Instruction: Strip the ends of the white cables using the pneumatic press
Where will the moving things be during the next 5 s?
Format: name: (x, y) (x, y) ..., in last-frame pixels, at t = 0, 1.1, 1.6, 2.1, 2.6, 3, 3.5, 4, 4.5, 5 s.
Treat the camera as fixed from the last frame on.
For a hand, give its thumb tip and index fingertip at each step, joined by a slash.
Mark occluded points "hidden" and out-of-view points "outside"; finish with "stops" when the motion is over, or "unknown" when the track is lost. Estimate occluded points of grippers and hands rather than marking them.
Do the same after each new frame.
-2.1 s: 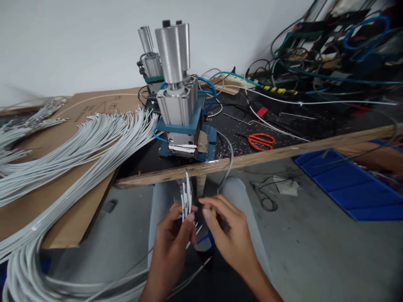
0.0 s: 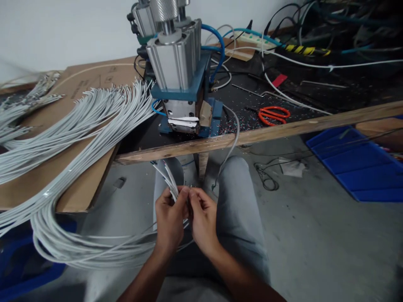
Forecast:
bunch of white cables: (172, 185) (175, 183) (153, 163) (88, 133) (91, 130) (102, 135) (109, 139) (109, 141) (120, 146) (157, 152)
single white cable: (191, 190) (191, 187) (185, 167) (183, 148) (182, 145) (182, 144) (182, 144) (183, 144) (184, 144) (185, 171)
left hand: (187, 185)/(185, 192) (188, 187)/(187, 187) (171, 159)/(172, 161) (127, 121)/(132, 125) (128, 118)/(134, 123) (137, 127)/(143, 128) (151, 134)/(146, 134) (152, 132)/(145, 135) (145, 134)/(149, 140) (172, 160)/(178, 158)
right hand: (191, 189)/(179, 193) (189, 188)/(179, 193) (190, 183)/(181, 176) (187, 145)/(182, 135) (187, 137)/(183, 128) (187, 137)/(183, 127) (188, 137)/(184, 128) (188, 138)/(184, 127) (188, 148)/(181, 138) (186, 189)/(177, 179)

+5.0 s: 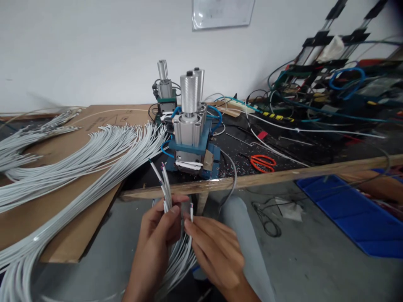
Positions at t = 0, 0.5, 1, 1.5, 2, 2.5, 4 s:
bunch of white cables: (166, 193) (184, 215) (164, 211) (171, 223) (176, 225) (190, 234) (167, 217)
single white cable: hidden hidden (194, 230) (196, 252) (193, 252) (192, 260) (187, 227)
left hand: (181, 203)/(184, 199) (192, 225)/(192, 242) (177, 219)/(180, 221) (191, 233)/(187, 241) (192, 245)/(190, 249) (188, 265)/(190, 264) (188, 220)/(181, 228)
right hand: (192, 234)/(185, 223) (201, 223)/(195, 213) (197, 234)/(192, 244) (194, 242)/(186, 252) (186, 252)/(193, 270) (190, 261)/(197, 264) (189, 226)/(177, 234)

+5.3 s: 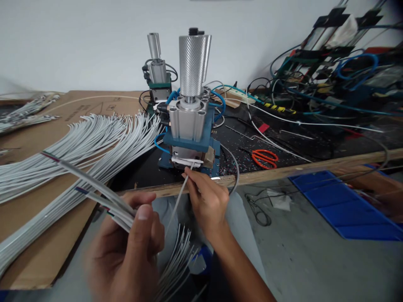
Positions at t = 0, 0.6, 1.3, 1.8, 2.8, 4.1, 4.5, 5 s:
bunch of white cables: (117, 208) (126, 207) (129, 208) (146, 205) (167, 231) (174, 226) (163, 235) (164, 232)
single white cable: (185, 182) (186, 180) (188, 179) (198, 199) hidden hidden hidden hidden
single white cable: hidden hidden hidden hidden (195, 245) (197, 235) (185, 233) (185, 234)
left hand: (158, 201)/(142, 212) (157, 201)/(153, 206) (161, 205)/(156, 206) (164, 215)/(166, 209) (182, 234)/(181, 239) (194, 227)/(188, 232) (184, 233)/(180, 237) (181, 232)/(180, 239)
right hand: (188, 180)/(185, 170) (188, 179)/(184, 169) (189, 180)/(184, 170) (197, 213)/(190, 205) (196, 247)/(192, 256) (202, 234)/(185, 238) (189, 236)/(175, 236) (188, 238)/(176, 240)

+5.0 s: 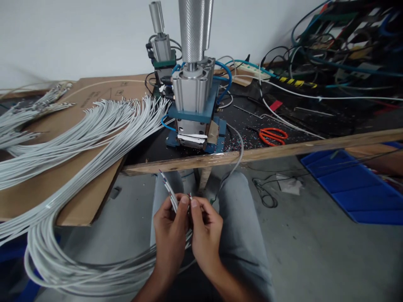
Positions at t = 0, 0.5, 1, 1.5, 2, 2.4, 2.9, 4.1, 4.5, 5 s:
bunch of white cables: (172, 196) (167, 182) (128, 165) (130, 164) (133, 165) (136, 167) (137, 167) (185, 194) (164, 191) (170, 204)
single white cable: (191, 199) (192, 204) (194, 160) (191, 156) (190, 156) (190, 155) (191, 155) hidden hidden hidden
single white cable: hidden hidden hidden hidden hidden hidden hidden hidden (198, 207) (188, 219)
left hand: (186, 196)/(187, 204) (185, 182)/(183, 192) (160, 164)/(156, 159) (163, 164)/(156, 164) (157, 164)/(162, 165) (166, 164)/(163, 167) (165, 165)/(162, 171) (193, 201)/(193, 211) (174, 197)/(178, 202) (189, 216)/(186, 223)
right hand: (193, 200)/(183, 205) (196, 208)/(184, 197) (193, 162)/(187, 151) (191, 153)/(187, 144) (191, 152)/(187, 143) (191, 152)/(187, 143) (191, 153)/(188, 143) (207, 199)/(196, 194) (201, 194)/(193, 202) (188, 219)/(189, 239)

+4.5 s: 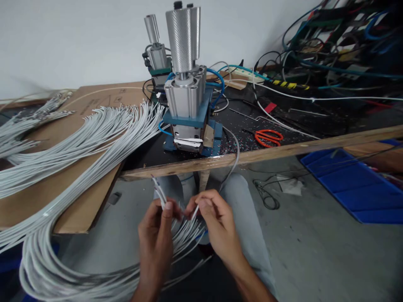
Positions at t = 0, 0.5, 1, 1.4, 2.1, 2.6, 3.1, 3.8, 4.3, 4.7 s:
bunch of white cables: (161, 195) (168, 209) (162, 219) (159, 212) (160, 212) (160, 211) (172, 215) (164, 208) (163, 211) (158, 215)
single white cable: (196, 211) (186, 223) (184, 229) (182, 220) (179, 214) (179, 212) (179, 232) (182, 226) (181, 216) (179, 215)
left hand: (172, 201)/(176, 206) (187, 220)/(185, 228) (183, 223)/(178, 232) (180, 215)/(176, 223) (177, 212)/(177, 217) (177, 211)/(176, 216) (177, 231)/(174, 239) (185, 223)/(181, 231) (180, 210)/(177, 219) (177, 213)/(176, 219)
right hand: (198, 198)/(191, 206) (187, 224)/(188, 244) (182, 231)/(184, 248) (182, 218)/(178, 234) (180, 214)/(171, 228) (180, 212)/(171, 225) (180, 237)/(187, 245) (179, 230)/(184, 241) (183, 213)/(180, 230) (180, 215)/(171, 230)

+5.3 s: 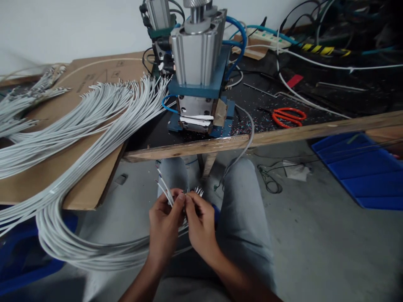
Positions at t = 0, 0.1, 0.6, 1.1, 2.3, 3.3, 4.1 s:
bunch of white cables: (166, 191) (166, 192) (164, 191) (163, 191) (165, 186) (82, 127) (82, 118)
single white cable: (186, 195) (185, 196) (184, 199) (184, 200) (189, 201) (192, 143) (190, 141)
left hand: (185, 193)/(181, 195) (184, 193)/(179, 197) (183, 196)/(179, 197) (182, 196)/(178, 198) (185, 188)/(180, 194) (125, 128)/(136, 140) (134, 121)/(139, 135)
right hand: (185, 195)/(180, 209) (185, 196)/(178, 208) (185, 201)/(176, 205) (185, 202)/(180, 207) (191, 200)/(183, 205) (198, 144)/(190, 132) (197, 136)/(190, 125)

